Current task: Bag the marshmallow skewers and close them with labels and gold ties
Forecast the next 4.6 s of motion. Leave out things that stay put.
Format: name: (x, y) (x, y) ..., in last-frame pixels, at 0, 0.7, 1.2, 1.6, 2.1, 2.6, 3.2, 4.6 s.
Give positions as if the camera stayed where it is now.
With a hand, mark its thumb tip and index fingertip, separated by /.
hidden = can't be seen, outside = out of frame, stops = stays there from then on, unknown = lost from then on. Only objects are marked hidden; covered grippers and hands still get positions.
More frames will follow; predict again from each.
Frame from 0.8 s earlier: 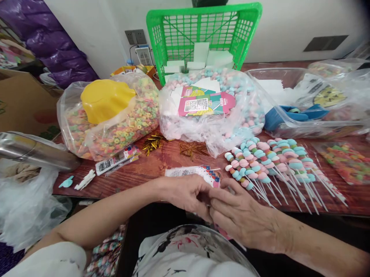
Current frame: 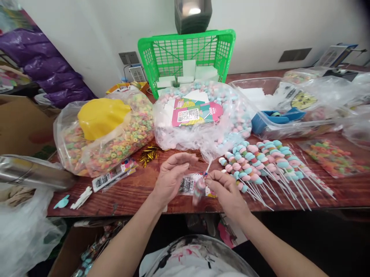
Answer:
pink and blue marshmallow skewer: hidden hidden hidden hidden (258, 161) (230, 179) (227, 184) (206, 184)
left hand: (191, 170)/(193, 159) (113, 255)/(116, 257) (197, 194)/(202, 192) (192, 185)/(196, 190) (192, 185)/(194, 189) (191, 185)/(192, 187) (190, 185)/(193, 189) (196, 187)/(198, 177)
right hand: (204, 184)/(209, 193) (202, 229)/(199, 236) (271, 187)/(268, 189) (272, 170)/(269, 171) (280, 179)/(277, 179) (256, 190)/(250, 189) (250, 190)/(245, 191) (236, 188)/(224, 186)

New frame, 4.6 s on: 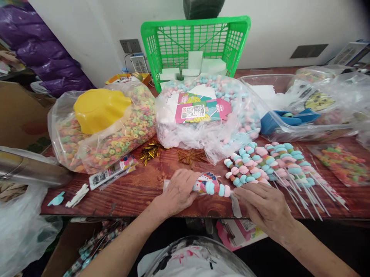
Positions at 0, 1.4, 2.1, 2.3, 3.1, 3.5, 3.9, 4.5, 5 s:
pink and blue marshmallow skewer: (213, 189) (226, 209) (224, 206) (223, 205) (218, 205) (220, 208) (212, 206) (216, 212) (220, 221)
clear printed candy bag: (197, 185) (222, 212) (221, 208) (221, 207) (215, 206) (218, 209) (212, 208) (214, 214) (219, 223)
left hand: (200, 190)/(203, 180) (242, 234)/(232, 215) (231, 221)/(224, 209) (232, 219)/(224, 208) (231, 221)/(217, 211) (230, 221)/(216, 207) (231, 224)/(218, 214) (227, 239)/(219, 216) (231, 268)/(215, 232)
right hand: (246, 196)/(233, 193) (248, 213)/(243, 215) (253, 208)/(246, 213) (252, 207)/(242, 211) (251, 209)/(243, 213) (251, 214)/(240, 212) (245, 198)/(240, 205) (250, 201)/(246, 212) (248, 203)/(253, 219)

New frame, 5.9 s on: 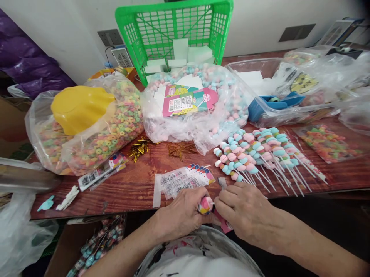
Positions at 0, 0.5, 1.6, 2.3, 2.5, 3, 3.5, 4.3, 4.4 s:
pink and blue marshmallow skewer: (204, 205) (203, 195) (195, 190) (202, 201) (202, 208) (179, 230) (187, 209) (150, 207) (151, 208)
clear printed candy bag: (203, 205) (200, 196) (195, 190) (202, 203) (201, 210) (177, 232) (188, 208) (150, 208) (150, 209)
left hand: (212, 217)/(206, 211) (213, 215)/(214, 197) (203, 181)/(205, 190) (204, 183)/(210, 190) (213, 190)/(218, 194) (202, 217)/(196, 222) (187, 207)/(190, 212) (157, 182)/(160, 192) (159, 183)/(161, 193)
right hand: (226, 209)/(220, 215) (225, 189)/(222, 193) (215, 179)/(210, 184) (207, 176)/(202, 180) (207, 179)/(210, 185) (209, 207)/(197, 206) (203, 191)/(200, 200) (185, 158)/(184, 162) (185, 156)/(183, 161)

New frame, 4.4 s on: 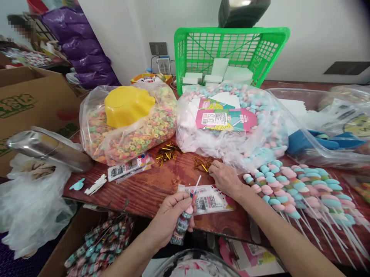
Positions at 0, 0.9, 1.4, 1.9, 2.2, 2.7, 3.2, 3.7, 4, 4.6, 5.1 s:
pink and blue marshmallow skewer: (183, 223) (217, 216) (225, 210) (222, 248) (225, 266) (244, 203) (252, 203) (125, 260) hidden hidden hidden
clear printed candy bag: (182, 225) (216, 218) (225, 210) (221, 248) (223, 264) (244, 203) (252, 203) (124, 261) hidden hidden hidden
gold twist tie: (206, 168) (223, 193) (233, 206) (241, 223) (260, 260) hidden hidden hidden hidden hidden hidden
clear printed candy bag: (206, 201) (206, 201) (206, 201) (206, 201) (206, 201) (206, 201) (206, 201) (206, 201) (206, 201) (206, 201) (225, 200)
left hand: (194, 198)/(192, 209) (227, 200)/(224, 210) (232, 202)/(227, 216) (254, 246)/(242, 252) outside (241, 210)/(257, 195) (240, 199)/(246, 187) (142, 256)/(147, 239) (221, 215)/(224, 211) (215, 202)/(218, 203) (213, 199)/(216, 204)
right hand: (213, 173)/(210, 176) (235, 202)/(221, 195) (241, 207)/(237, 200) (255, 240)/(250, 251) outside (255, 192)/(248, 194) (263, 218)/(262, 228) (245, 260)/(238, 261) (274, 213)/(270, 212) (310, 219)/(305, 222) (307, 220)/(303, 226)

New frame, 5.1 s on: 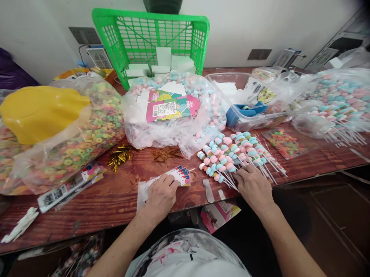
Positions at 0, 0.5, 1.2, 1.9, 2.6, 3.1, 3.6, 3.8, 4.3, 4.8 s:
pink and blue marshmallow skewer: hidden (222, 178) (218, 181) (202, 175) (207, 173) (201, 186) (194, 185) (193, 193) (188, 193) (189, 197)
clear printed candy bag: (168, 182) (168, 181) (163, 177) (161, 177) (159, 177) (159, 180) (157, 185) (172, 196) (181, 196) (180, 197)
left hand: (172, 186)/(176, 188) (173, 184)/(174, 188) (170, 182)/(174, 184) (172, 183)/(172, 185) (172, 184)/(170, 187) (172, 184)/(171, 190) (183, 197)/(185, 178) (196, 206)/(189, 195) (206, 209)/(198, 189) (202, 202)/(193, 197)
right hand: (239, 173)/(238, 178) (253, 183)/(244, 189) (245, 180)/(239, 186) (223, 180)/(218, 180) (232, 183)/(225, 180) (222, 187)/(217, 191) (222, 188)/(211, 186) (221, 189)/(208, 193) (213, 184)/(207, 192) (208, 194)/(201, 200)

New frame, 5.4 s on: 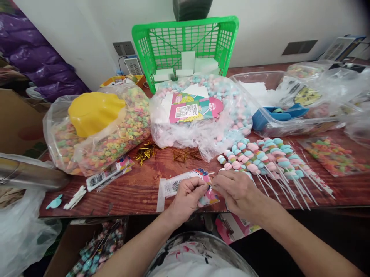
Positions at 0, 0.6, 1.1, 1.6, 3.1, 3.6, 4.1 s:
pink and blue marshmallow skewer: (203, 198) (195, 195) (205, 214) (181, 236) (155, 208) (171, 196) (186, 189)
clear printed candy bag: (203, 198) (195, 197) (205, 216) (178, 239) (155, 211) (170, 198) (186, 189)
gold twist tie: hidden hidden hidden hidden hidden (175, 183) (194, 179)
left hand: (210, 185)/(205, 193) (195, 179)/(203, 178) (206, 193)/(209, 205) (205, 217)/(202, 231) (160, 186)/(164, 193) (177, 180)/(179, 187) (189, 188)/(192, 198)
right hand: (221, 182)/(215, 189) (202, 182)/(199, 186) (203, 187)/(205, 191) (213, 207)/(204, 208) (197, 160)/(195, 163) (183, 185)/(173, 180) (199, 187)/(180, 182)

